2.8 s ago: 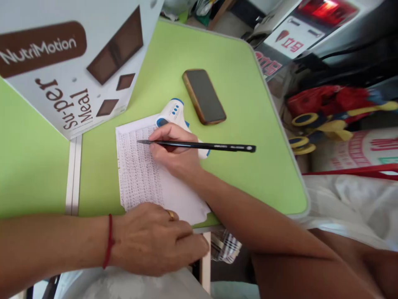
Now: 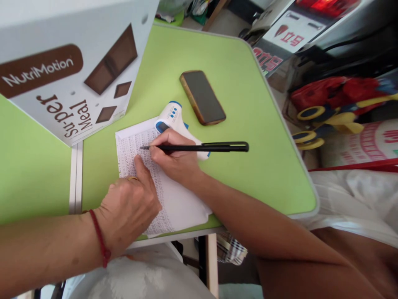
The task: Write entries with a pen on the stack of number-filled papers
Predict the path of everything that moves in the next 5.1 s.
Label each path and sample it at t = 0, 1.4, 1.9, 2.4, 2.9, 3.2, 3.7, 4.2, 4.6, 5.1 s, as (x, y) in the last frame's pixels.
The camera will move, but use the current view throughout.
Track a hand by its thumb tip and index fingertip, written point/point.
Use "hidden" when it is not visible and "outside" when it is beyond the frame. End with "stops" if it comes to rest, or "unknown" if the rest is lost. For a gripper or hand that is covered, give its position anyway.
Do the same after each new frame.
black pen: (195, 148) (188, 152) (190, 151) (192, 150) (190, 152) (190, 153) (192, 152) stops

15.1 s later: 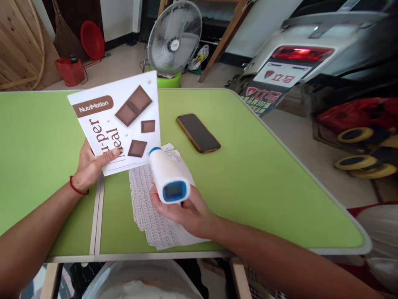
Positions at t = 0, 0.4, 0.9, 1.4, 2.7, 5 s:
black pen: hidden hidden hidden hidden (177, 213) (197, 176)
white and blue infrared thermometer: (168, 176) (155, 177) (157, 178) (157, 177) (161, 168) (177, 152)
white NutriMotion meal box: (119, 123) (130, 130) (133, 131) (132, 131) (122, 123) (107, 123)
left hand: (120, 152)/(111, 135) (129, 157)/(119, 142) (130, 160)/(121, 144) (131, 160)/(120, 143) (125, 155)/(114, 135) unknown
right hand: (152, 203)/(152, 194) (144, 197)/(147, 189) (144, 197)/(148, 196) (143, 196)/(148, 197) (152, 189)/(155, 182) (160, 169)/(157, 168)

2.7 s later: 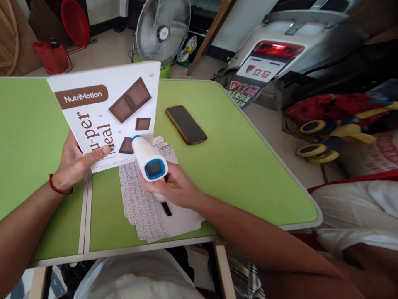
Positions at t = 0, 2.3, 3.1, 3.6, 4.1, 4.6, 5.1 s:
black pen: (165, 206) (185, 169) (175, 167) stops
white and blue infrared thermometer: (150, 162) (165, 145) stops
white NutriMotion meal box: (107, 114) (91, 115) stops
right hand: (141, 184)/(144, 176) (149, 163)/(146, 161) (146, 167)/(143, 167) stops

